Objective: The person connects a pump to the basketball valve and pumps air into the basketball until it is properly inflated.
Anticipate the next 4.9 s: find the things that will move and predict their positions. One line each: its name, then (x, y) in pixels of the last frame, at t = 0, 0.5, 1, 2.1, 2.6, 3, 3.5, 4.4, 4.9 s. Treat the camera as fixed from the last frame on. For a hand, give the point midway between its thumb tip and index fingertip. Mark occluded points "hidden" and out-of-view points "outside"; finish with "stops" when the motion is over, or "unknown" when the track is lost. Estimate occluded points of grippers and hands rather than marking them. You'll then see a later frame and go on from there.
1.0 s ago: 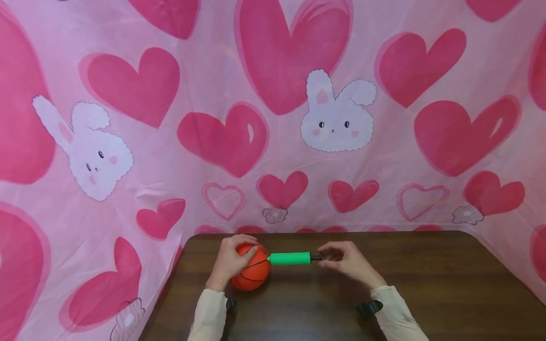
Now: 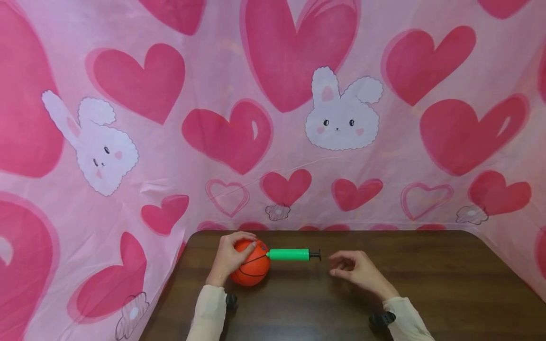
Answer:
green hand pump with black handle: (291, 255) (291, 255) (291, 255) (294, 256) (299, 257) (300, 256) (303, 256) (332, 250) (348, 255)
left hand: (256, 243) (257, 244) (259, 246) stops
right hand: (330, 270) (319, 283) (292, 280) (272, 261) (276, 262) (278, 263) (282, 263) (313, 257) (329, 260)

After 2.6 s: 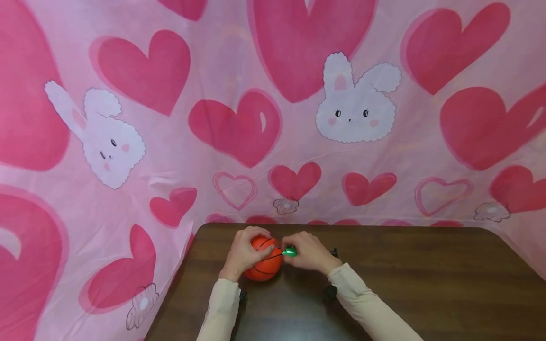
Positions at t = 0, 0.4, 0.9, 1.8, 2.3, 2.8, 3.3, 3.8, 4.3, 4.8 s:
small orange basketball: (262, 259) (262, 259) (263, 259) (261, 258) (261, 259) (261, 258) (261, 257) (265, 257) (271, 256) (273, 255)
green hand pump with black handle: (307, 253) (309, 252) (311, 252) (342, 247) (359, 252) (365, 256) stops
right hand: (284, 258) (286, 259) (290, 259) (322, 253) (338, 257) (345, 263) stops

